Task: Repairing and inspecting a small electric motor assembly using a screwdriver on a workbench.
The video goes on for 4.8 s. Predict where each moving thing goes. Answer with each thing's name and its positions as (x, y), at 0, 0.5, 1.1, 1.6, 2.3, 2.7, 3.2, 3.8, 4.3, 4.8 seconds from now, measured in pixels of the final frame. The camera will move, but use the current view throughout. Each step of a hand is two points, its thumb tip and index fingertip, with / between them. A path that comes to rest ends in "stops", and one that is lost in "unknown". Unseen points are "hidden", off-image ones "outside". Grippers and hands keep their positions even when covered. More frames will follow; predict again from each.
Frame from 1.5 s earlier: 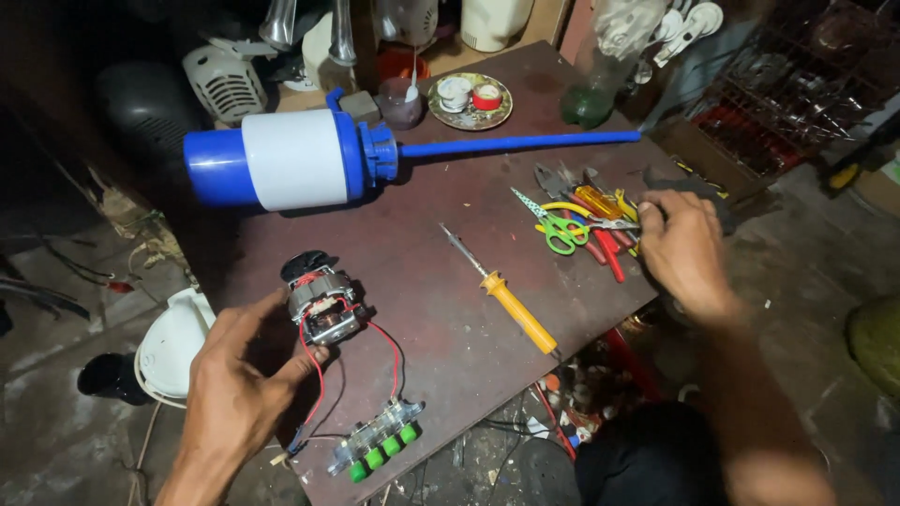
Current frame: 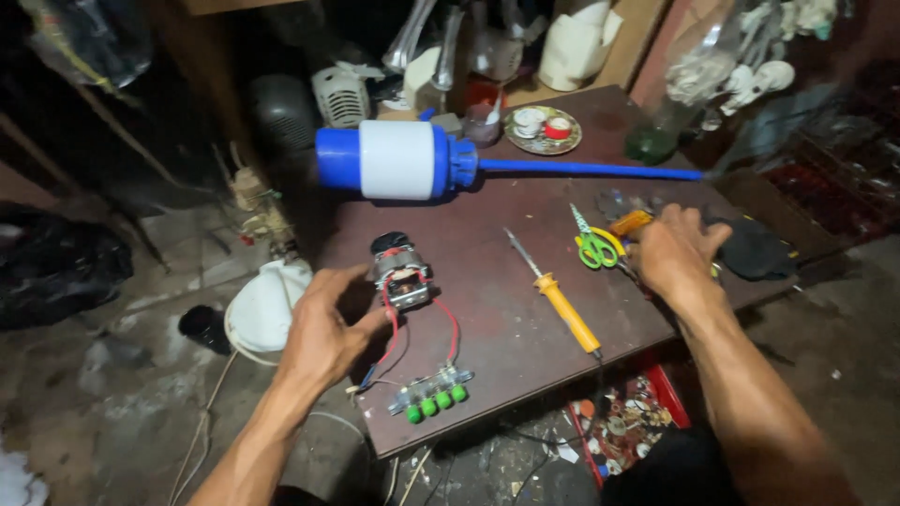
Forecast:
blue utility knife: hidden (621, 246) (621, 246) (621, 246) (621, 246) (621, 246) (627, 244) (590, 216) (569, 244) (535, 256)
left hand: (395, 316)/(368, 267) (389, 314)/(361, 269) (408, 317)/(375, 260) (412, 321)/(380, 266) (411, 319)/(386, 265) (410, 318)/(382, 269) (410, 320)/(386, 266) (411, 320)/(384, 269) (407, 317)/(380, 266) (410, 319)/(389, 263)
right hand: (644, 249)/(653, 246) (630, 253)/(643, 253) (630, 258)/(655, 253) (623, 261)/(650, 263) (608, 255)/(662, 266) (621, 272)/(644, 263) (623, 267)/(661, 265) (646, 236)/(621, 210) (604, 252)/(594, 246) (564, 266)/(557, 256)

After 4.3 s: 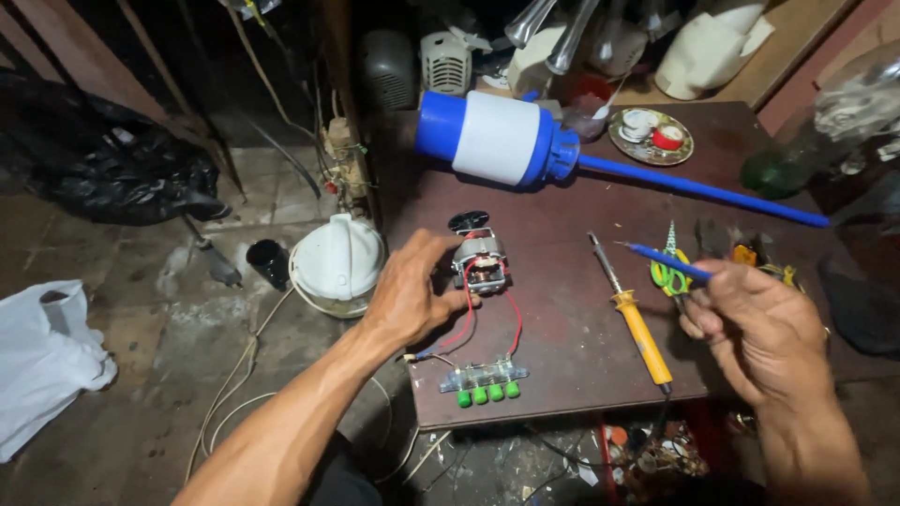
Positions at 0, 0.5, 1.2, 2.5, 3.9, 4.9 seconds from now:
blue utility knife: (675, 264) (631, 269) (576, 271) (559, 267) (557, 263) hidden
left hand: (475, 299)/(459, 241) (477, 301)/(470, 241) (475, 305)/(481, 243) (473, 305)/(479, 244) stops
right hand: (712, 282)/(699, 273) (659, 287)/(652, 274) (596, 275)/(594, 262) (569, 266)/(571, 254) (571, 263)/(571, 253) (516, 311)/(486, 271)

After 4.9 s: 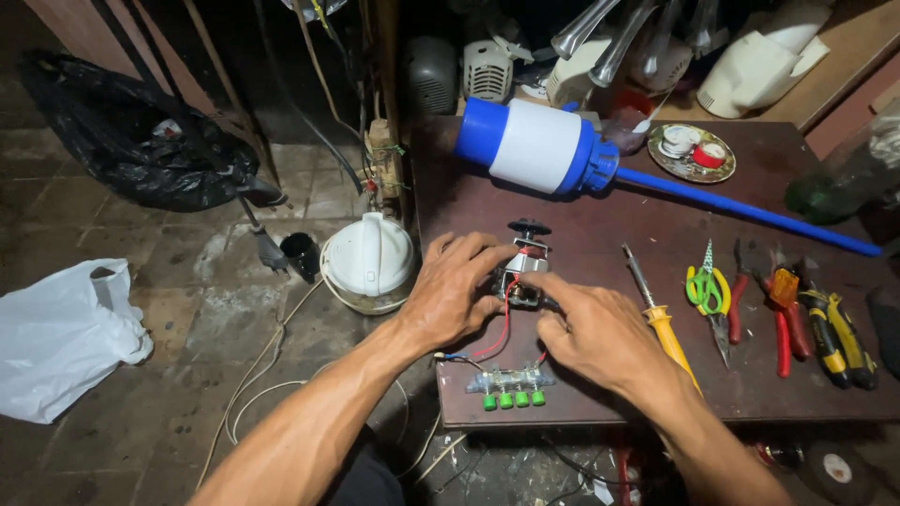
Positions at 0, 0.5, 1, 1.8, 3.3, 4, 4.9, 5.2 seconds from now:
blue utility knife: hidden hidden hidden hidden (753, 284) (633, 287) (633, 274) (615, 266)
left hand: (503, 310)/(513, 253) (507, 313)/(518, 255) (507, 313)/(517, 254) (511, 298)/(500, 240) (505, 298)/(500, 235) (509, 299)/(508, 241) (497, 297)/(506, 243) (494, 298)/(499, 241)
right hand: (550, 316)/(521, 275) (553, 311)/(536, 291) (566, 304)/(544, 285) (639, 309)/(624, 280) (807, 303)/(803, 280) (648, 293)/(662, 280) (665, 292)/(695, 305) (651, 292)/(653, 279)

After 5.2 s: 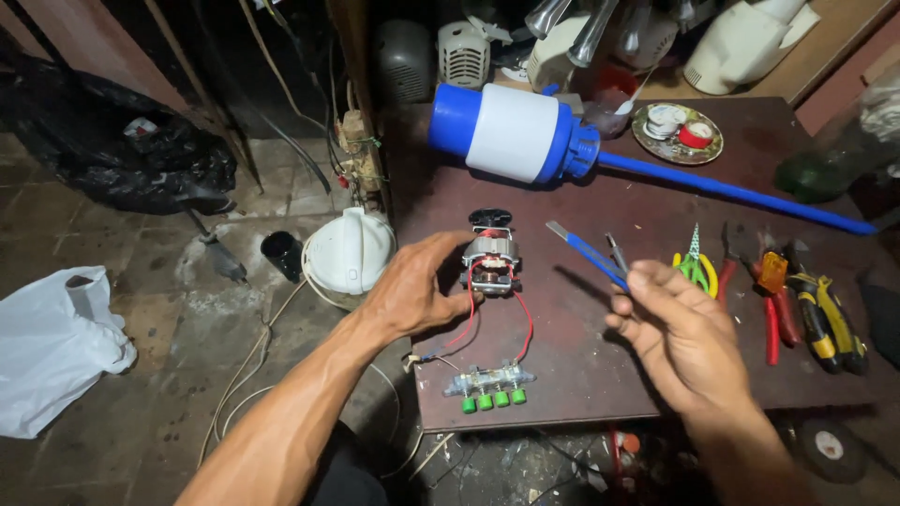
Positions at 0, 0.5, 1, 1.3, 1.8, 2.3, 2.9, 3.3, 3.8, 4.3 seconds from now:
small electric motor with wired green-button switch: (491, 257) (507, 248) (508, 262) (506, 262) (515, 256) (500, 263) (469, 255) (476, 254) (483, 257) (482, 260)
blue utility knife: (595, 259) (596, 252) (574, 283) (561, 289) (566, 295) (534, 324) (593, 303) (570, 332) (562, 331) (561, 333)
left hand: (470, 297)/(473, 237) (498, 294)/(484, 229) (500, 316)/(486, 240) (498, 315)/(484, 242) (470, 316)/(485, 236) (523, 321)/(494, 250) (496, 304)/(458, 252) (493, 301)/(459, 262) (501, 306)/(463, 265) (501, 307)/(460, 269)
right hand: (632, 285)/(634, 271) (591, 290)/(583, 266) (514, 309)/(532, 282) (509, 308)/(532, 283) (533, 303)/(542, 281) (530, 322)/(525, 294) (602, 346)/(594, 293) (589, 366)/(576, 324) stops

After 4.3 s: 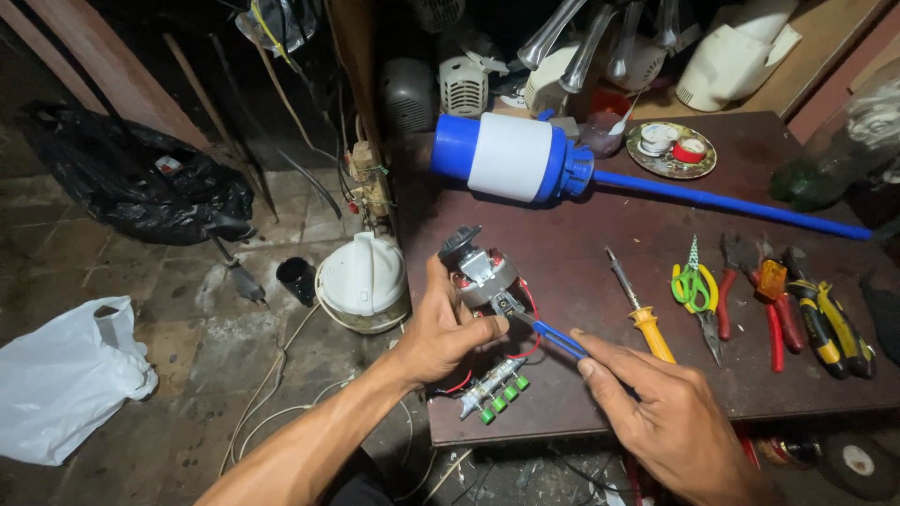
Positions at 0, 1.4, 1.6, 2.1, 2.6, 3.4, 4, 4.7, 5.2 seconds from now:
left hand: (505, 319)/(465, 285) (508, 320)/(472, 279) (508, 321)/(474, 277) (506, 324)/(476, 272) (506, 323)/(475, 280) (505, 325)/(475, 279) (505, 324)/(479, 276) stops

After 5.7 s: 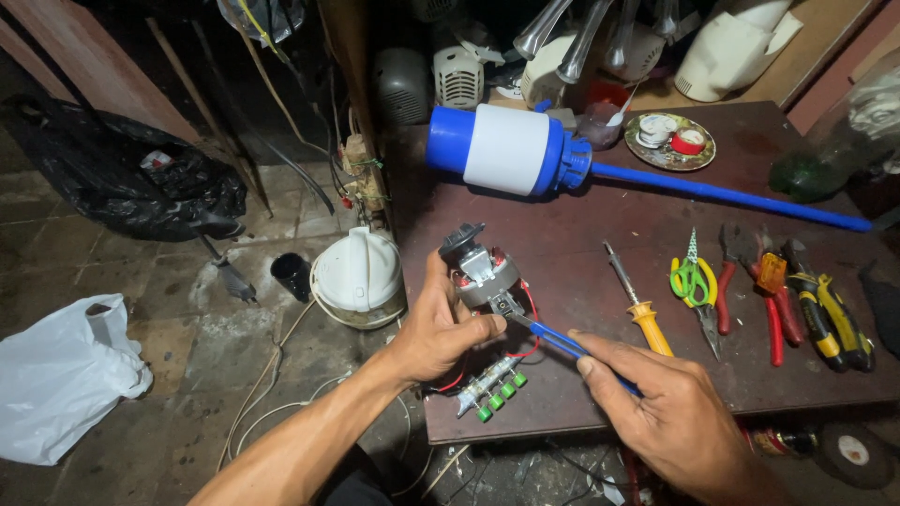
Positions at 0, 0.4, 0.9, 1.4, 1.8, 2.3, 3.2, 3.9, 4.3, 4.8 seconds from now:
left hand: (503, 320)/(474, 270) (502, 319)/(471, 275) (502, 320)/(470, 277) (504, 319)/(475, 274) (505, 319)/(476, 269) (506, 323)/(476, 271) (510, 329)/(493, 278) (509, 326)/(492, 272) stops
right hand: (586, 371)/(573, 337) (585, 371)/(572, 338) (584, 371)/(572, 337) (583, 375)/(572, 338) (580, 374)/(571, 337) (581, 377)/(571, 340) (590, 389)/(571, 346) (594, 386)/(576, 348) (588, 389)/(572, 347) (585, 387)/(569, 347)

